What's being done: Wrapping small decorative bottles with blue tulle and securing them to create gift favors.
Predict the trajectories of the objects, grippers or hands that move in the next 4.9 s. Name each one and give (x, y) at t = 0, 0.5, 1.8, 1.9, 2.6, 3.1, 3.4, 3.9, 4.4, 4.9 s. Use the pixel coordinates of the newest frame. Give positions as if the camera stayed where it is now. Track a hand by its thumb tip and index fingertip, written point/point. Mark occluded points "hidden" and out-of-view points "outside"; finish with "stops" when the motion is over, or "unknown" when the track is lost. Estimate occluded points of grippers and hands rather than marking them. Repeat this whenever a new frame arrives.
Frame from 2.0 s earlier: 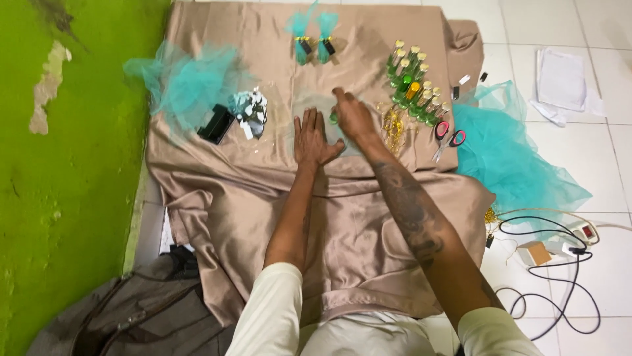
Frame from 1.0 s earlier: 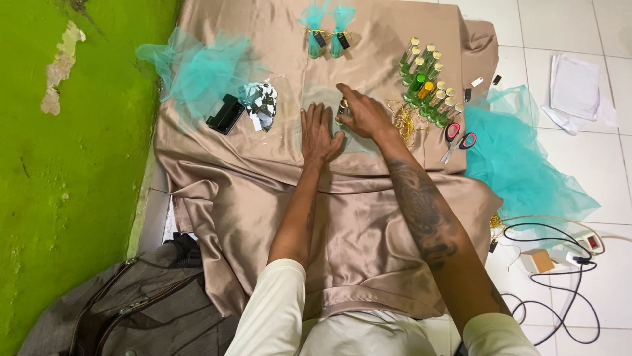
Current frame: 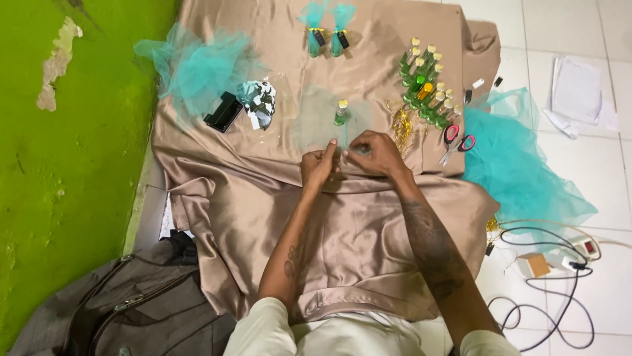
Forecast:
small green glass bottle with gold cap: (342, 113) (345, 112) (335, 122) (335, 122) (335, 122) (335, 126) (336, 125) (333, 121) (332, 121) (338, 122)
small piece of blue tulle: (338, 125) (327, 122) (333, 125) (331, 125) (332, 126) (325, 117) (324, 117) (328, 112) (329, 116) (342, 115)
left hand: (336, 142)/(337, 158) (327, 133)/(328, 136) (323, 131)/(325, 140) (322, 132)/(323, 139) (328, 123)/(331, 124) (329, 117)/(329, 115) (330, 136)/(313, 123) (339, 140)/(316, 107) (348, 125)/(334, 111) (351, 120)/(344, 101)
right hand: (348, 154)/(350, 147) (336, 119)/(340, 109) (346, 102)/(347, 103) (338, 102)/(345, 95) (341, 113)/(338, 109) (335, 120)/(332, 116) (335, 116)/(330, 113) (336, 114)/(333, 113) (338, 117)/(335, 115) (378, 109)/(384, 95)

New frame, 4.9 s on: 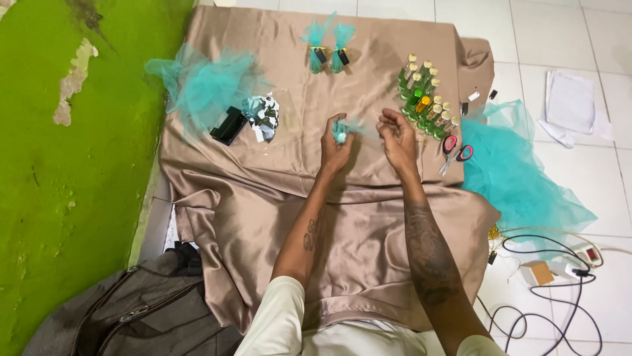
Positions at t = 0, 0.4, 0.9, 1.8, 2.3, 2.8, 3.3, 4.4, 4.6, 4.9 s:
small green glass bottle with gold cap: (340, 135) (340, 134) (343, 133) (346, 134) (345, 139) (353, 141) stops
small piece of blue tulle: (343, 130) (345, 128) (350, 131) (346, 125) (349, 133) (355, 136) (353, 136) (357, 133) (355, 131) (350, 129)
left hand: (352, 134)/(345, 116) (345, 125)/(350, 121) (347, 124)/(351, 123) (331, 120)/(351, 115) (327, 114)/(358, 115) (342, 115)/(363, 110) (336, 101)/(342, 96) (356, 138)/(361, 145) (353, 139)/(357, 144) (347, 136)/(354, 133)
right hand: (378, 123)/(383, 110) (361, 129)/(362, 127) (357, 121)/(350, 129) (354, 133)/(338, 133) (380, 126)/(387, 110) (349, 148)/(352, 145) (351, 144)/(356, 145) (360, 134)/(355, 126) (367, 119)/(359, 108) (358, 155)/(356, 125)

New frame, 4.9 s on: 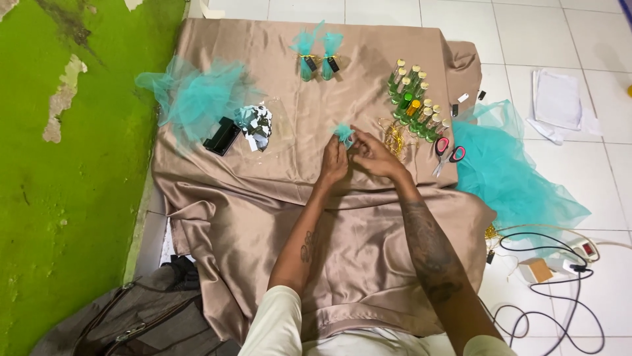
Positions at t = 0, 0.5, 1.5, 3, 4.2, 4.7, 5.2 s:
small green glass bottle with gold cap: (345, 145) (336, 149) (336, 149) (319, 154) (318, 152) (318, 152) (313, 152)
small piece of blue tulle: (344, 134) (339, 141) (337, 142) (308, 145) (306, 144) stops
left hand: (341, 141)/(349, 138) (336, 135)/(347, 149) (341, 145)/(344, 154) (302, 136)/(315, 144) (302, 136)/(315, 141) (305, 135)/(314, 142) (302, 132)/(310, 139)
right hand: (353, 160)/(349, 130) (344, 145)/(336, 138) (347, 146)/(347, 146) (441, 242)/(472, 220) (508, 230)/(511, 228) (497, 203)/(500, 207) (363, 163)/(362, 157)

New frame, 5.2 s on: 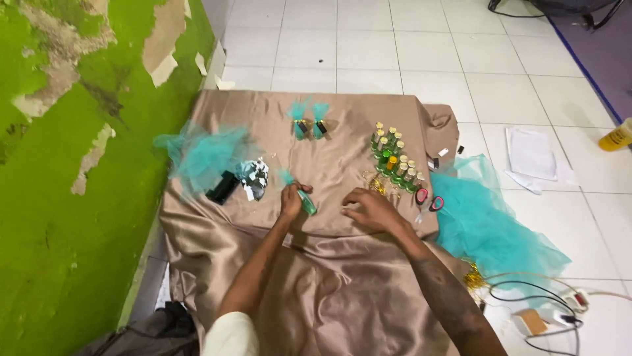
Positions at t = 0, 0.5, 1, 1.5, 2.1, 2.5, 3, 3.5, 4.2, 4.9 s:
small green glass bottle with gold cap: (305, 202) (317, 201) (324, 189) (331, 187) (331, 188) (332, 189) (337, 192) (335, 198) (336, 198) (337, 192)
small piece of blue tulle: (297, 191) (318, 184) (324, 181) (326, 180) (328, 180) (331, 180) (338, 186) (340, 191) (344, 190) (339, 186)
left hand: (296, 183)/(303, 190) (322, 183)/(324, 194) (331, 184)/(328, 166) (330, 179)/(340, 179) (333, 185)/(339, 171) (334, 184)/(340, 195) (331, 193)/(333, 168) (337, 186)/(342, 192) (341, 195)/(336, 198) (335, 188)/(329, 196)
right hand: (344, 213)/(343, 207) (337, 196)/(329, 182) (328, 191)/(327, 182) (328, 191)/(329, 183) (331, 191)/(331, 190) (331, 195)/(332, 190) (342, 190)/(341, 190) (344, 193)/(339, 191) (344, 194)/(340, 185) (343, 199)/(343, 175)

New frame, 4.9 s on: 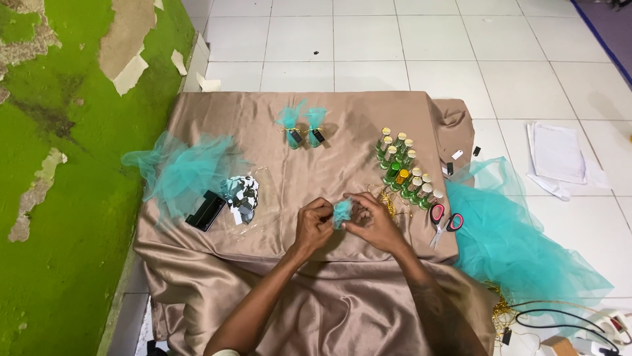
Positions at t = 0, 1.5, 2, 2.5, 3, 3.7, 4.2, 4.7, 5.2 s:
small green glass bottle with gold cap: (340, 220) (322, 210) (324, 203) (318, 197) (320, 195) (335, 211) (349, 227) (358, 231) (348, 212)
small piece of blue tulle: (342, 213) (313, 207) (311, 199) (305, 194) (306, 193) (327, 207) (336, 216) (341, 219) (331, 207)
gold twist tie: hidden (381, 215) (385, 205) (404, 179) (351, 216) (338, 225) (342, 212) (340, 210) (329, 218)
left hand: (337, 215)/(329, 224) (311, 209)/(305, 220) (312, 195)/(310, 208) (306, 189)/(304, 198) (307, 189)/(306, 200) (325, 218)/(323, 223) (345, 209)/(336, 217) (340, 211)/(331, 220) (330, 199)/(326, 211)
right hand: (347, 228)/(346, 200) (381, 221)/(385, 221) (389, 212)/(385, 207) (434, 184)/(427, 182) (355, 231)/(352, 228) (336, 233)/(337, 226) (351, 213)/(349, 211) (344, 209)/(342, 206) (333, 227)/(329, 221)

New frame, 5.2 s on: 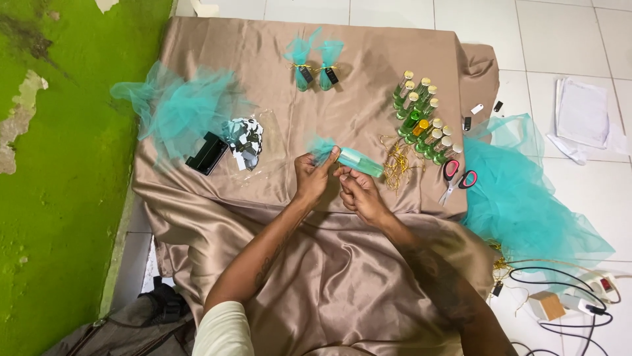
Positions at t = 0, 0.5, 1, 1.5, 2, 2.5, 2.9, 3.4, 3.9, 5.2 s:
small green glass bottle with gold cap: (359, 162) (351, 164) (353, 167) (352, 172) (357, 185) (365, 194) (360, 174) (339, 173) stops
small piece of blue tulle: (342, 156) (336, 157) (337, 161) (335, 164) (344, 172) (353, 181) (343, 163) (332, 161) (337, 154) (336, 151)
gold twist tie: (338, 168) (334, 169) (337, 178) (339, 179) (356, 175) (369, 164) (340, 174) (339, 167) (342, 161) (344, 160)
left hand: (341, 147)/(336, 160) (337, 153)/(331, 171) (334, 156)/(331, 164) (339, 162)/(336, 165) (351, 168)/(345, 174) (359, 177)/(343, 186) (345, 155)/(339, 164) (332, 162)/(333, 169) (337, 164)/(335, 164) (342, 162)/(349, 158)
right hand: (341, 177)/(337, 172) (338, 181)/(330, 181) (341, 183)/(334, 186) (343, 194)/(339, 201) (365, 177)/(359, 179) (377, 162)/(374, 161) (342, 183)/(346, 186) (350, 167)/(342, 168) (358, 157)/(352, 156) (351, 162)/(344, 162)

